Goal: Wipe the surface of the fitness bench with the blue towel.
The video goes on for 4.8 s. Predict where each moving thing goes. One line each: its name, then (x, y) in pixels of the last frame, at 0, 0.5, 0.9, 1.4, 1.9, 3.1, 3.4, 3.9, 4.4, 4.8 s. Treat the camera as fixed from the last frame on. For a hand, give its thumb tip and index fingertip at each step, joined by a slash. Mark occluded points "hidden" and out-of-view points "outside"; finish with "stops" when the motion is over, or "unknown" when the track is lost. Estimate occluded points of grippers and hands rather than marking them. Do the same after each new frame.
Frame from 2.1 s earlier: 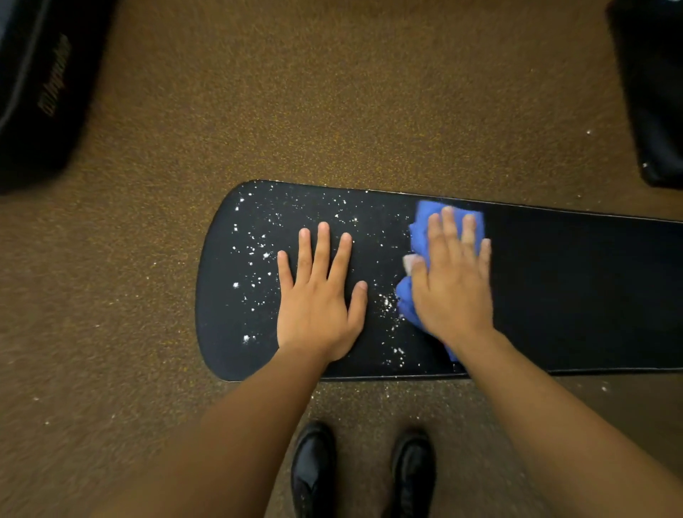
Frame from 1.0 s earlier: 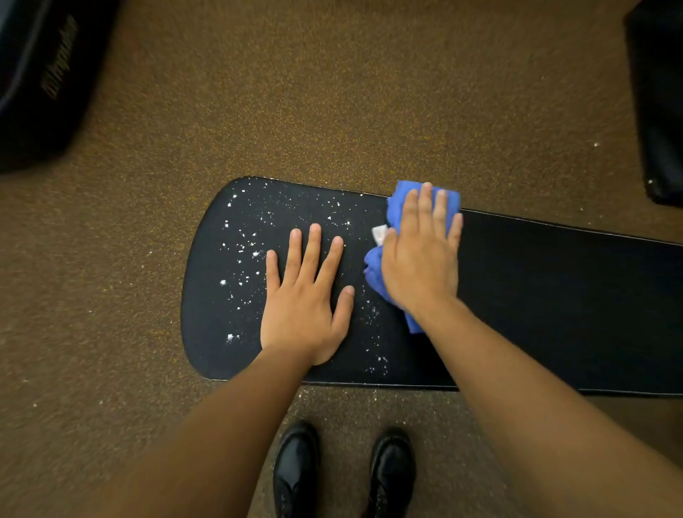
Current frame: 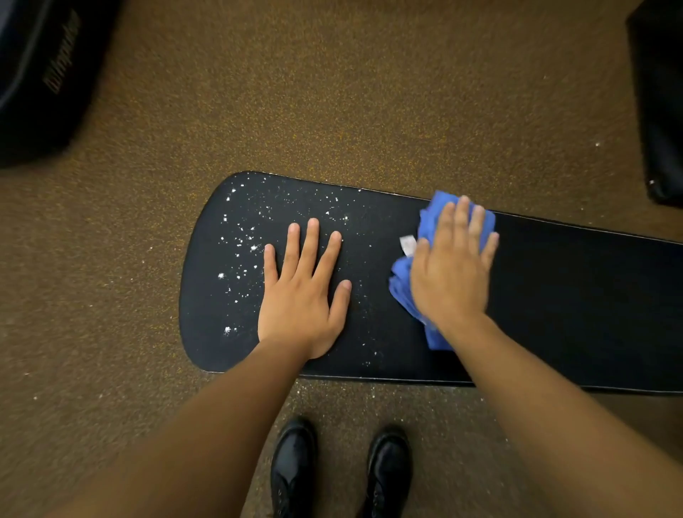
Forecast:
blue towel: (442, 269) (448, 282) (429, 332) (398, 344) (390, 316) (385, 323) (385, 316) (378, 295) (362, 330) (343, 268)
left hand: (343, 279)/(332, 232) (341, 277)/(332, 232) (342, 278)/(332, 231) (339, 278)/(332, 234) (339, 278)/(331, 233) (339, 278)/(332, 234) (341, 278)/(332, 233) (274, 265)/(260, 217) (260, 266)/(244, 218) (261, 267)/(246, 219)
right hand: (425, 243)/(454, 208) (431, 264)/(453, 226) (416, 332)/(424, 283) (379, 346)/(390, 297) (370, 311)/(383, 263) (366, 320)/(379, 272) (370, 308)/(384, 261) (362, 269)/(386, 230) (346, 326)/(362, 278) (323, 245)/(345, 207)

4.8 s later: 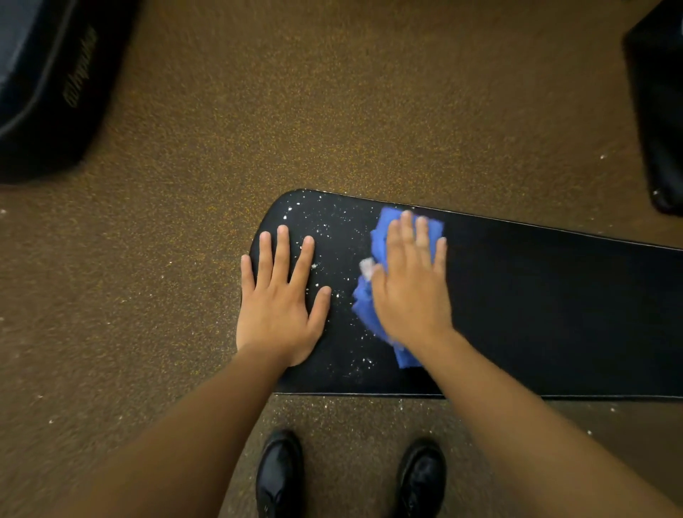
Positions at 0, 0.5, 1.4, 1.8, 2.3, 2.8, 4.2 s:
blue towel: (401, 285) (407, 264) (421, 328) (376, 322) (360, 332) (367, 289) (401, 304)
right hand: (382, 263)/(400, 224) (391, 236)/(414, 201) (408, 312)/(414, 269) (356, 309)/(366, 266) (338, 317)/(356, 274) (345, 268)/(365, 229) (387, 282)/(396, 243)

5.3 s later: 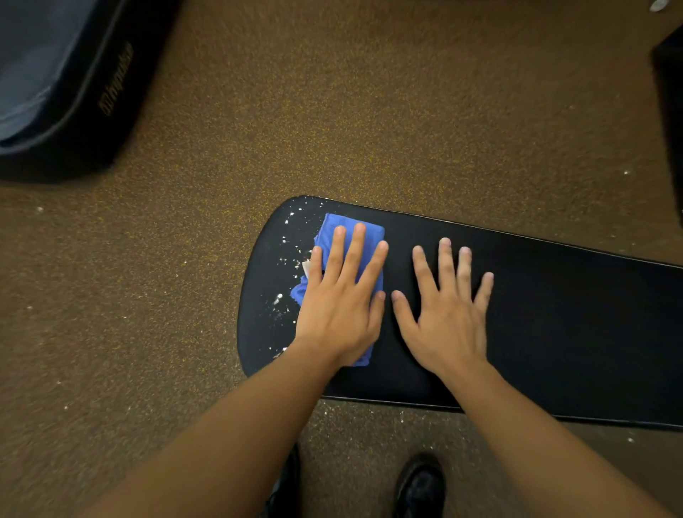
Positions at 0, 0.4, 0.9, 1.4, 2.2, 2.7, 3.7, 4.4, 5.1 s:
blue towel: (344, 286) (342, 284) (312, 265) (315, 271) (323, 304) (304, 279) (275, 262) (270, 271) (271, 320)
left hand: (379, 291)/(377, 245) (380, 287)/(375, 243) (343, 263)/(339, 226) (346, 265)/(346, 230) (357, 312)/(357, 272) (337, 280)/(334, 243) (303, 246)/(299, 213) (299, 258)/(297, 222) (304, 321)/(299, 282)
right hand: (398, 292)/(421, 251) (398, 291)/(420, 249) (399, 292)/(422, 249) (400, 292)/(423, 249) (398, 290)/(421, 248) (400, 291)/(422, 249) (399, 291)/(421, 248) (326, 275)/(341, 231) (327, 275)/(342, 231)

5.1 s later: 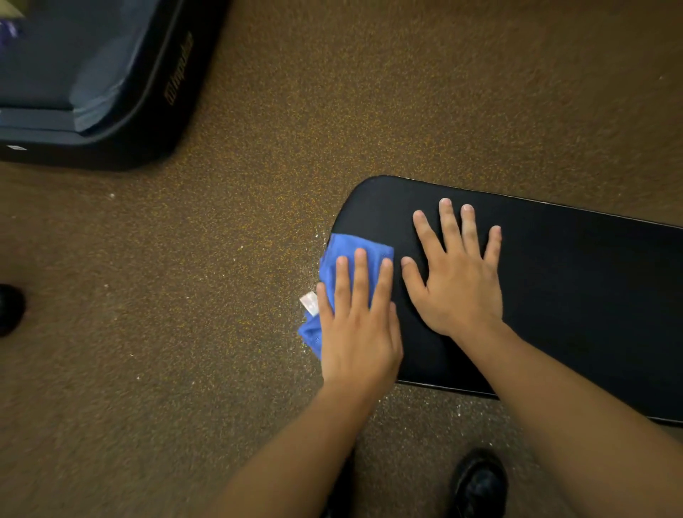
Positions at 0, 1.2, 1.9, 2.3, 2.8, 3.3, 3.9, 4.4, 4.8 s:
blue towel: (352, 302) (357, 248) (350, 277) (360, 229) (344, 269) (336, 304) (367, 245) (377, 221) (345, 310)
left hand: (387, 305)/(380, 265) (386, 243)/(384, 207) (380, 274)/(375, 236) (386, 219)/(389, 184) (375, 256)/(375, 221) (370, 307)/(363, 268) (402, 245)/(400, 210) (415, 213)/(417, 182) (381, 311)/(373, 271)
right hand: (411, 258)/(426, 212) (419, 253)/(426, 211) (423, 252)/(430, 210) (423, 251)/(429, 210) (422, 252)/(429, 211) (422, 251)/(429, 211) (425, 250)/(434, 212) (433, 252)/(440, 215) (434, 250)/(441, 212)

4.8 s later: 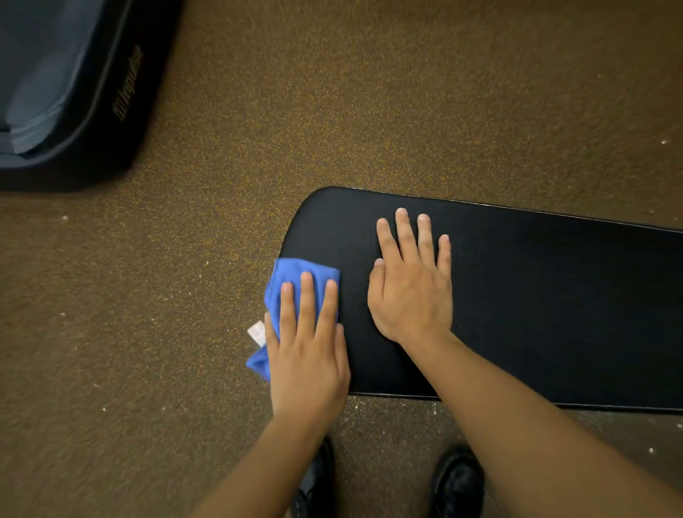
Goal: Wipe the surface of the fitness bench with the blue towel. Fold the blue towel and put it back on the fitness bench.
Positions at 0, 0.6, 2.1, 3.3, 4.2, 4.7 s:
blue towel: (299, 326) (309, 314) (311, 281) hidden hidden hidden
left hand: (334, 324)/(325, 283) (346, 320)/(341, 279) (310, 342)/(307, 341) unknown
right hand: (382, 260)/(389, 221) (377, 259)/(387, 220) (351, 279)/(344, 275) unknown

